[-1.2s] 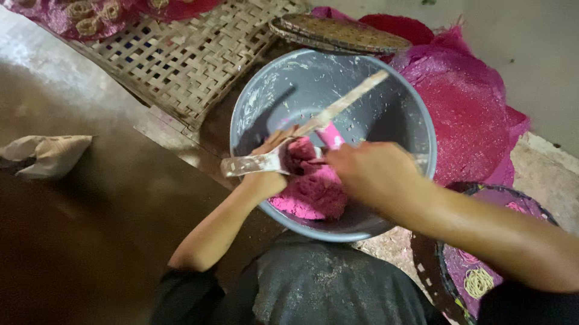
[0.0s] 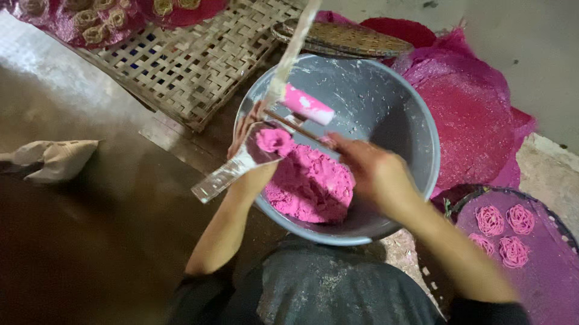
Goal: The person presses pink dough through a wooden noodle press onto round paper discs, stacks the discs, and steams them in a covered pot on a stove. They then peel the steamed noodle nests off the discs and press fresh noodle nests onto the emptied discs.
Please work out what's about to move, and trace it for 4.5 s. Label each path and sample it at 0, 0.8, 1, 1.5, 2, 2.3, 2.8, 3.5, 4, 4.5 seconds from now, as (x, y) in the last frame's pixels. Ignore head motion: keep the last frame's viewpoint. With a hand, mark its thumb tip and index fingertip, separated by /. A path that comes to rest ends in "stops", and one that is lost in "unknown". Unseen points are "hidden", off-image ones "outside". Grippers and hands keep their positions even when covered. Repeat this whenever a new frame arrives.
wooden noodle press: (270, 137) (241, 101) (355, 157) (468, 311) outside outside outside outside outside outside
narrow metal dough knife: (303, 133) (281, 170) (282, 177) (286, 197) stops
left hand: (282, 137)/(269, 110) (260, 126)/(260, 117) (316, 199)/(331, 190) (453, 309)/(454, 281) outside/(529, 315) outside (565, 303)/outside (530, 254)/(555, 267) (540, 249)/(572, 268) (490, 280)/(498, 293)
right hand: (347, 163)/(332, 140) (322, 177)/(313, 153) (405, 152)/(391, 103) outside outside outside outside outside outside outside

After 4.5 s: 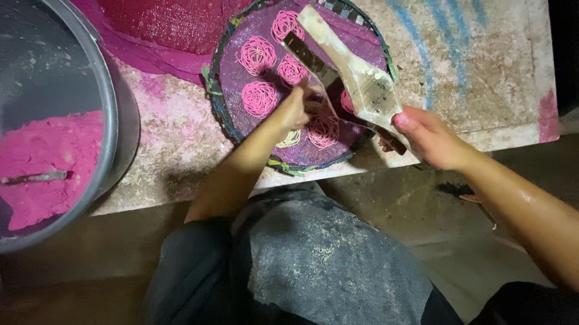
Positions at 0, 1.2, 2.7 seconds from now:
wooden noodle press: (360, 95) (364, 70) (414, 59)
left hand: (311, 85)/(326, 90) outside/(303, 5) (283, 124)/(286, 86)
right hand: (401, 117)/(381, 119) (397, 86)/(398, 118) (448, 90)/(412, 101)

